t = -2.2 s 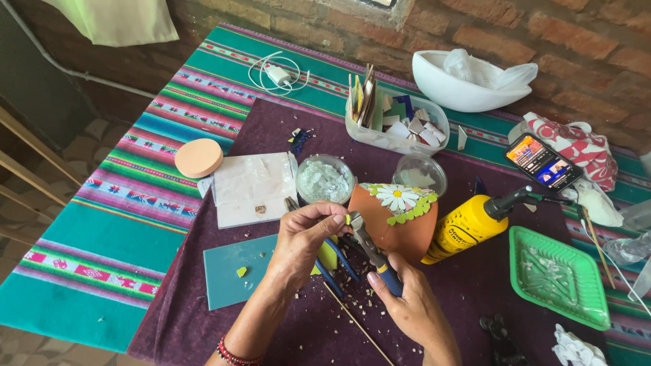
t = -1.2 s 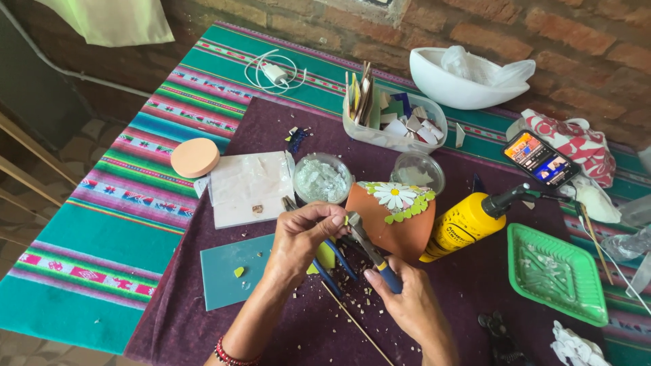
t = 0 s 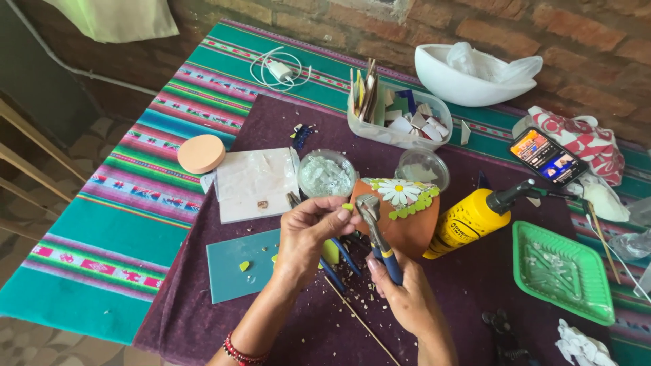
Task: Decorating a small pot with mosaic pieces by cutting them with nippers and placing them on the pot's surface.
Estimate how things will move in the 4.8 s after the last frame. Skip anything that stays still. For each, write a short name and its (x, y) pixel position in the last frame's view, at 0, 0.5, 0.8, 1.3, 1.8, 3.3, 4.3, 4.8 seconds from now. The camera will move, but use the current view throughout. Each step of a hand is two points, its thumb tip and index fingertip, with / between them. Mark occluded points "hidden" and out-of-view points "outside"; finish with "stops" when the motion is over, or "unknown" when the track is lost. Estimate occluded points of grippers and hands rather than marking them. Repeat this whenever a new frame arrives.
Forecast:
tile nippers with blue and yellow handles: (382, 247) (346, 232) (292, 234) (271, 230) (276, 231) (337, 219) (352, 216) (354, 218)
blue-handled pliers: (325, 256) (325, 256) (325, 256) (325, 256) (325, 256) (325, 256) (311, 211) (264, 191)
small lime green mosaic piece: (347, 206) hidden hidden hidden (254, 264) hidden (266, 265) (266, 265)
left hand: (347, 215)/(347, 202) (320, 268)/(317, 260) (280, 266)/(277, 262) (254, 271)/(252, 266) (253, 268)/(254, 261) (286, 254)/(298, 229) (323, 229)/(317, 202) (259, 232)/(267, 198)
right hand: (372, 264)/(367, 269) (332, 255)/(331, 250) (288, 260)/(288, 253) (270, 260)/(271, 251) (277, 258)/(275, 253) (336, 253)/(350, 236) (322, 249)/(339, 236) (348, 246)/(354, 238)

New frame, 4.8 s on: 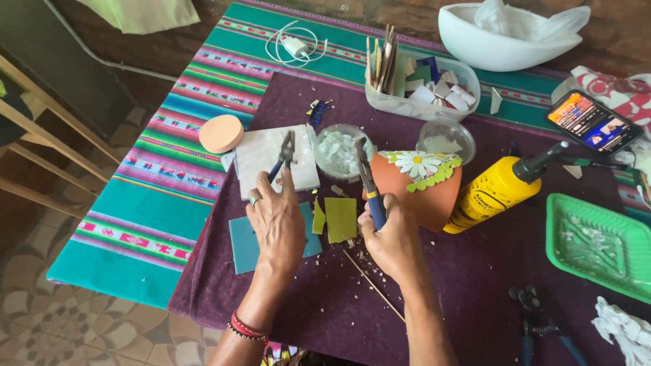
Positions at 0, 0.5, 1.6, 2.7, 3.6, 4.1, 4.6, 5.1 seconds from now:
tile nippers with blue and yellow handles: (371, 190) (389, 188) (386, 202) (378, 218) (379, 220) (387, 205) (382, 186) (364, 223)
blue-handled pliers: (281, 166) (281, 179) stops
small lime green mosaic piece: hidden hidden (348, 164) (343, 174) (344, 177) (346, 171) (377, 192) (362, 189)
left hand: (277, 206)/(284, 172) (339, 224)/(349, 219) (346, 173)/(348, 157) (337, 173)/(339, 170) (336, 171)/(341, 171) (340, 175)/(344, 164) (380, 198)/(381, 192) (375, 238)/(376, 233)
right hand: (366, 219)/(372, 211) (382, 214)/(382, 208) (377, 218)/(380, 220) (373, 229)/(382, 214) (375, 233)/(382, 220) (378, 218)/(384, 220) (358, 210)/(394, 209) (378, 285)/(351, 236)

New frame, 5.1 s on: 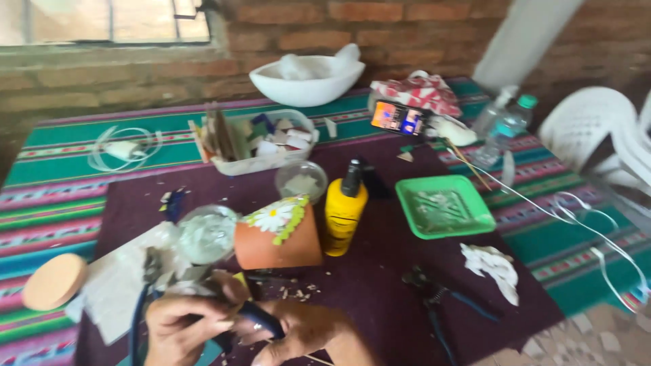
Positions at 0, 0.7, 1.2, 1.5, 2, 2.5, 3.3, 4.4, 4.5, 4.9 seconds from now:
tile nippers with blue and yellow handles: (232, 305) (242, 273) (277, 268) (279, 269) (275, 277) (278, 277) (273, 280) (280, 269) (280, 270) (275, 279)
small lime green mosaic piece: (210, 276) (188, 283) (190, 271) (191, 265) (192, 271) (190, 273) (190, 272) (189, 263) (186, 264) (200, 267)
left hand: (228, 325)/(229, 318) (196, 289)/(189, 287) (197, 266)/(199, 253) (185, 269)/(187, 257) (188, 274)/(193, 268) (186, 275)/(193, 272) (186, 273)/(191, 271) (186, 267)/(190, 258) (181, 269)/(178, 261) (193, 270)/(195, 268)
right hand: (263, 363)/(229, 322) (261, 299)/(268, 284) (288, 292)/(297, 283) (293, 295)/(298, 286) (293, 294)/(289, 273) (297, 300)/(296, 280) (291, 300)/(297, 290) (289, 296)/(309, 295) (290, 297)/(308, 295) (296, 301)/(294, 284)

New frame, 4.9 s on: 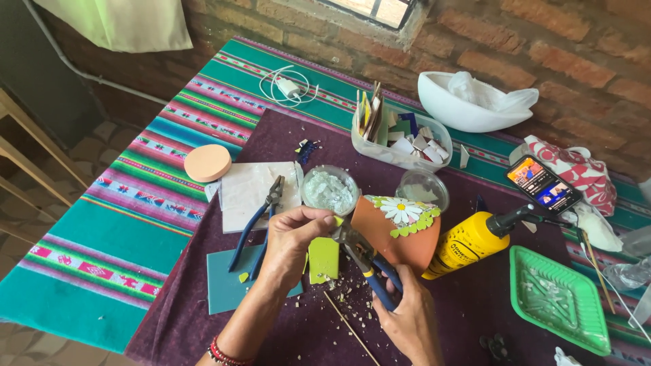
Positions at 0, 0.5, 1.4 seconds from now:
right hand: (380, 296)/(385, 280) (382, 295)/(387, 279) (370, 287)/(383, 298)

